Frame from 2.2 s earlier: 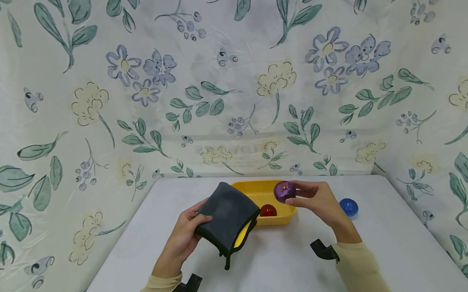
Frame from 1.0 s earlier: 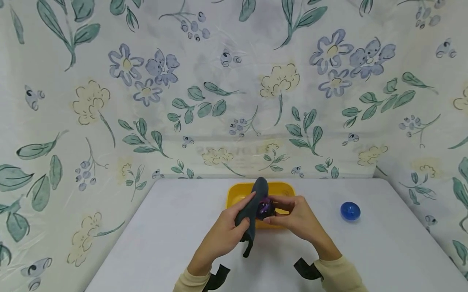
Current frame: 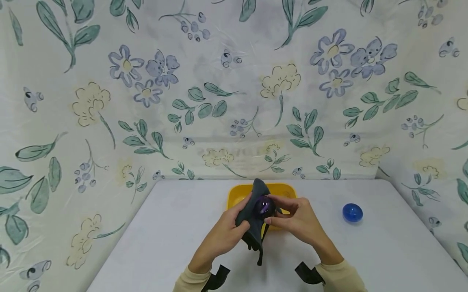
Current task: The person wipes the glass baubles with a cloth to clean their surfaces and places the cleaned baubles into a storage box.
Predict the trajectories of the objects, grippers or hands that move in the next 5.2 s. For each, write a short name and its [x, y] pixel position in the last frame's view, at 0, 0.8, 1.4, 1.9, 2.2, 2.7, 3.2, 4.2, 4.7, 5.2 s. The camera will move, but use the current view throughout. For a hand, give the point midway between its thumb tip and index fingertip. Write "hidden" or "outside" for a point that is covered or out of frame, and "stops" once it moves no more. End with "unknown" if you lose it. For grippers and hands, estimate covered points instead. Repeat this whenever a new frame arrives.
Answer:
dark gray cloth: [251, 215] [251, 215] [253, 215] [253, 215] [251, 216] [252, 221] [257, 224] [251, 216] [249, 215] [250, 220]
purple glass bauble: [265, 208] [269, 203] [269, 212] [266, 218] [263, 218] [263, 210] [270, 203] [272, 209] [263, 218] [263, 214]
right hand: [253, 207] [258, 201] [255, 211] [251, 216] [251, 216] [252, 209] [258, 202] [258, 208] [251, 216] [252, 212]

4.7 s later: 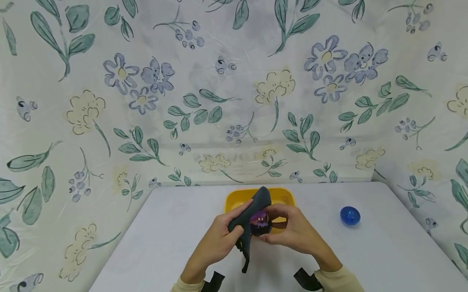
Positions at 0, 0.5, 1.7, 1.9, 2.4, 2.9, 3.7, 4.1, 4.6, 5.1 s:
dark gray cloth: [246, 221] [247, 226] [251, 227] [250, 227] [248, 220] [247, 222] [253, 227] [254, 228] [252, 226] [250, 224]
purple glass bauble: [260, 223] [259, 219] [272, 206] [272, 207] [267, 215] [263, 222] [266, 209] [271, 205] [274, 205] [272, 209]
right hand: [247, 222] [248, 218] [258, 203] [258, 204] [252, 214] [248, 220] [255, 208] [260, 204] [260, 203] [258, 208]

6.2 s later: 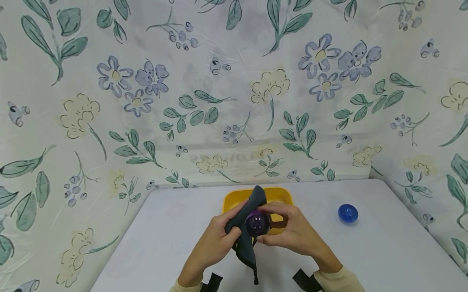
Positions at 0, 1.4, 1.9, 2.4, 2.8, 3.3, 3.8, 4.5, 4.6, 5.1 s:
purple glass bauble: [257, 223] [262, 212] [264, 210] [263, 213] [259, 219] [254, 227] [254, 222] [262, 210] stops
right hand: [244, 221] [250, 210] [252, 207] [250, 211] [245, 217] [240, 225] [242, 220] [250, 208] stops

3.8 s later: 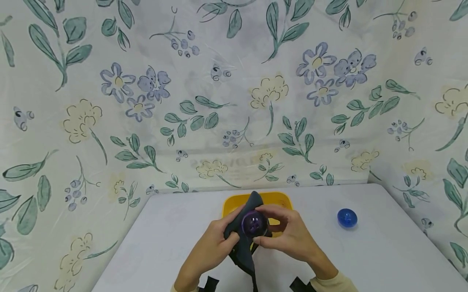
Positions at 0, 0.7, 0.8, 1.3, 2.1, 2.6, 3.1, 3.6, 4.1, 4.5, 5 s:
purple glass bauble: [254, 224] [262, 212] [264, 212] [265, 213] [260, 221] [255, 230] [254, 229] [255, 222] [260, 215] stops
right hand: [243, 222] [251, 210] [252, 209] [252, 210] [246, 219] [241, 228] [241, 226] [243, 220] [248, 214] stops

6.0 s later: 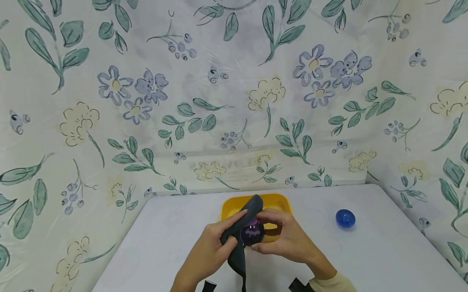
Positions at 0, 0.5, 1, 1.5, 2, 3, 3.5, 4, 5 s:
purple glass bauble: [252, 231] [252, 229] [253, 222] [258, 216] [256, 219] [251, 231] [250, 230] [252, 224] [258, 215]
right hand: [238, 228] [239, 226] [241, 220] [245, 214] [244, 216] [236, 229] [237, 228] [240, 222] [247, 211]

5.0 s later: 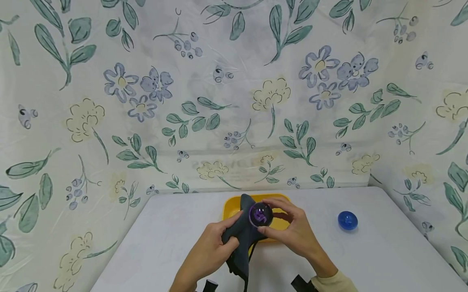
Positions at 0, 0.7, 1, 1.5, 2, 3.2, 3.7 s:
purple glass bauble: [261, 215] [260, 219] [258, 224] [253, 231] [257, 224] [264, 215] [262, 221]
right hand: [250, 211] [247, 216] [244, 221] [241, 228] [245, 221] [253, 210] [248, 218]

